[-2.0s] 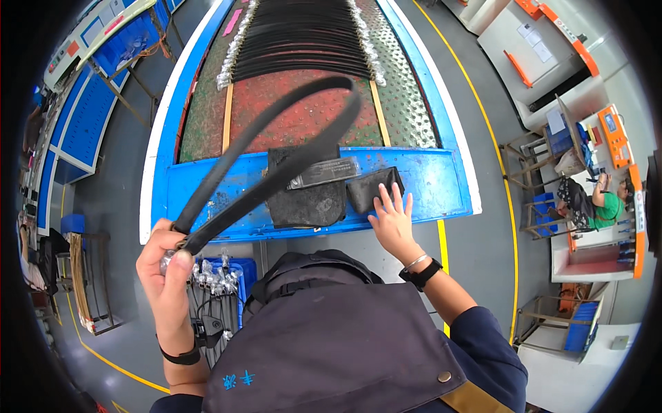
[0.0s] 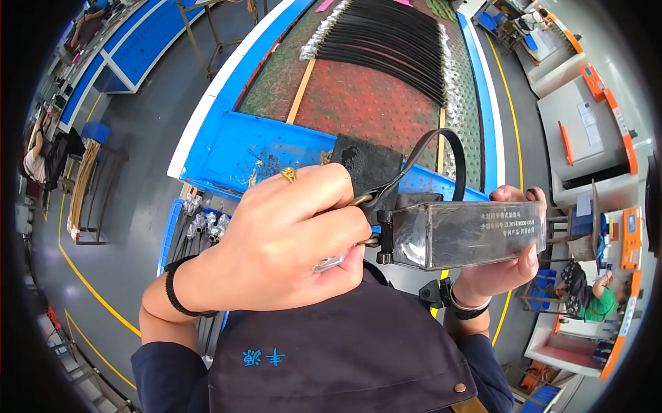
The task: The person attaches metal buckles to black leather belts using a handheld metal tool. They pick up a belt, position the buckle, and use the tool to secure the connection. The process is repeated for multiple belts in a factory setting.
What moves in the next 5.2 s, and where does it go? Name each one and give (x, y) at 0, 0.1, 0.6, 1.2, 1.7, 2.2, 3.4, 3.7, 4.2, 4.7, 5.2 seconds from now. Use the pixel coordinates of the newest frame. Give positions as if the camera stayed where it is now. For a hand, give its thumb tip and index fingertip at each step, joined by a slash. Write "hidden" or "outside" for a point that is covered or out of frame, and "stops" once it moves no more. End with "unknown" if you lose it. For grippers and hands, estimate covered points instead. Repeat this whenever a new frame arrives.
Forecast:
black leather strap with metal clasps: (432, 134) (435, 134) (433, 140) (464, 133) (479, 132) (370, 92) (505, 101) (507, 101) (504, 106) (432, 112) (458, 168)
clear box-shaped roller applicator tool: (465, 234) (469, 235) (469, 244) (475, 246) (521, 230) (392, 162) (404, 163) stops
left hand: (335, 246)/(355, 234) (337, 247)/(357, 234) (335, 246)/(352, 233) (335, 257)/(363, 244) (327, 239)/(341, 224) (239, 160)/(247, 161) (353, 234)/(365, 227) (356, 232)/(366, 228) (354, 222)/(361, 221) (339, 197)/(334, 187) (364, 241)/(359, 224)
right hand: (537, 248)/(526, 181) (538, 250)/(529, 185) (536, 281)/(542, 202) (545, 257)/(530, 189) (560, 238)/(552, 194) (414, 170)/(424, 154) (389, 285)/(387, 238) (399, 301)/(390, 253) (467, 274)/(444, 226) (420, 228)/(419, 224) (415, 298)/(411, 255)

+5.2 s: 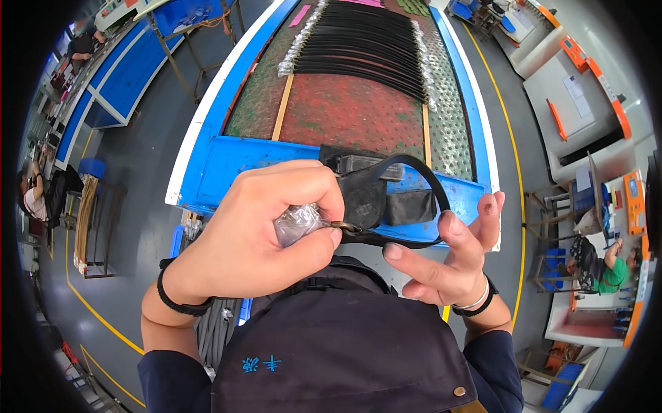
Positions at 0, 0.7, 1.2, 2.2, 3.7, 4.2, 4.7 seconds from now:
black leather strap with metal clasps: (414, 162) (416, 105) (433, 120) (427, 142) (445, 131) (380, 151) (386, 184)
left hand: (330, 243)/(324, 229) (293, 237)/(294, 220) (310, 240)/(313, 226) (322, 250)/(326, 238) (290, 261)/(295, 251) (283, 166)/(284, 180) (284, 161)/(303, 151)
right hand: (396, 294)/(385, 252) (433, 215)/(429, 203) (450, 239)/(437, 219) (404, 278)/(378, 237) (416, 216)/(422, 205) (419, 226)/(429, 212) (385, 208)/(385, 188)

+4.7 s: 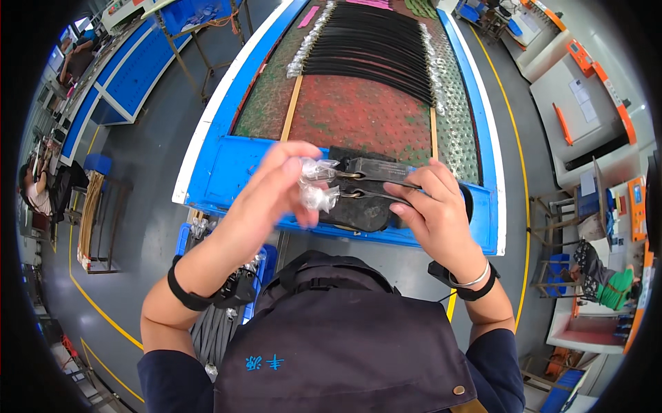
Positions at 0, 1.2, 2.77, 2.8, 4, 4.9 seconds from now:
black leather strap with metal clasps: (398, 188) (353, 134) (400, 150) (403, 150) (395, 192) (422, 312)
clear box-shaped roller applicator tool: (378, 170) (378, 170) (378, 170) (378, 170) (412, 159) (433, 217)
left hand: (299, 163)/(317, 153) (241, 193)/(238, 199) (274, 205)/(269, 206) (273, 206)/(267, 207) (231, 244)/(225, 243) (292, 266)/(299, 260)
right hand: (395, 211)/(396, 191) (421, 223)/(430, 213) (402, 221)/(411, 209) (402, 219)/(412, 206) (445, 162)/(438, 153) (507, 231)/(498, 157)

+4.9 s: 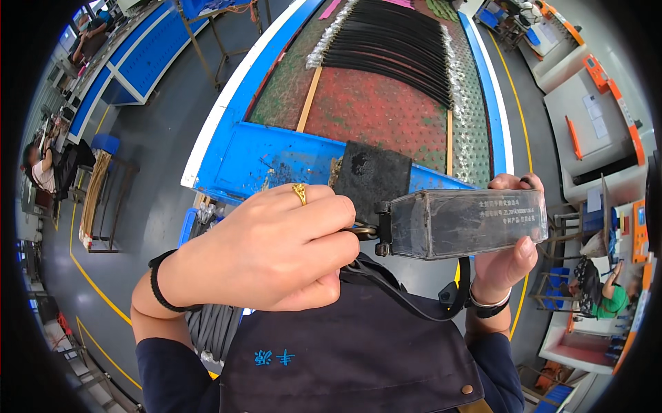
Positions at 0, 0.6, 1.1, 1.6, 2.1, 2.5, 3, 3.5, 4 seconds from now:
black leather strap with metal clasps: (440, 316) (441, 320) (444, 306) (444, 301) (460, 313) (470, 217) (406, 59) (492, 62) (498, 57)
clear box-shaped roller applicator tool: (465, 223) (469, 232) (496, 235) (485, 238) (500, 232) (475, 159) (395, 167) stops
left hand: (311, 261)/(321, 256) (308, 263)/(321, 258) (310, 274)/(309, 260) (315, 278)/(320, 262) (310, 266)/(316, 250) (257, 235)/(261, 220) (231, 172)/(239, 188) (300, 180)/(295, 180) (307, 188)/(306, 177)
right hand: (525, 242)/(520, 168) (524, 258)/(528, 178) (551, 253)/(545, 185) (539, 250)/(531, 172) (553, 257)/(553, 187) (505, 172)/(504, 152) (420, 180)/(435, 163) (414, 223)/(418, 216) (410, 218)/(412, 212)

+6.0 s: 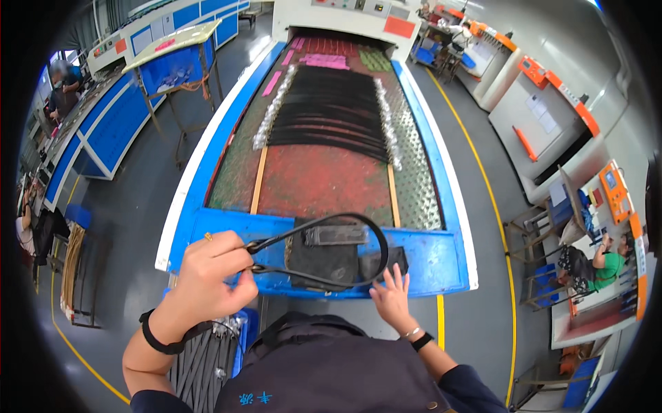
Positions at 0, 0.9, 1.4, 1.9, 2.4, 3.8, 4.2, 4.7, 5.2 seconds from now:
black leather strap with metal clasps: (380, 235) (391, 276) (396, 353) (392, 365) (394, 366) (384, 358) (383, 358) (382, 353) (416, 314)
left hand: (242, 272)/(241, 268) (242, 285)/(241, 282) (262, 301)/(262, 297) (258, 316)/(267, 311) (262, 320)/(271, 315) (288, 331)/(283, 330) (289, 331)/(284, 330) (284, 329)/(277, 328) (273, 332)/(275, 324)
right hand: (373, 292)/(375, 285) (380, 272)/(380, 266) (388, 323)/(374, 290) (372, 331)/(346, 301) (388, 347)/(371, 307) (385, 349)/(353, 311) (382, 350)/(354, 310) (378, 341)/(353, 297) (389, 274)/(398, 261)

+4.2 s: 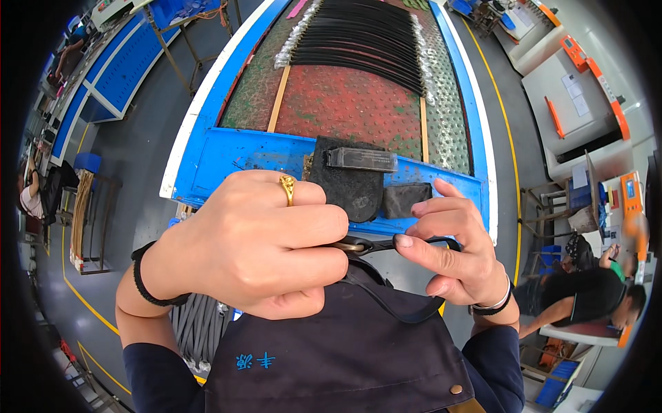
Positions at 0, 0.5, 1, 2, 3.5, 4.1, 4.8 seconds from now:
black leather strap with metal clasps: (424, 314) (423, 306) (469, 260) (354, 43) (404, 107) (410, 114) (435, 111)
clear box-shaped roller applicator tool: (362, 160) (362, 160) (362, 160) (362, 160) (420, 212) (431, 218) (446, 222)
left hand: (304, 266)/(299, 264) (299, 263)/(290, 261) (283, 267)/(287, 256) (201, 202)/(207, 201) (306, 244)/(304, 235) (307, 245)/(302, 234) (301, 257)/(304, 237)
right hand: (420, 301)/(391, 244) (416, 289)/(391, 227) (414, 211)/(424, 199) (384, 174)/(397, 149) (511, 226)/(511, 144) (513, 242)/(522, 159) (527, 234)/(520, 155)

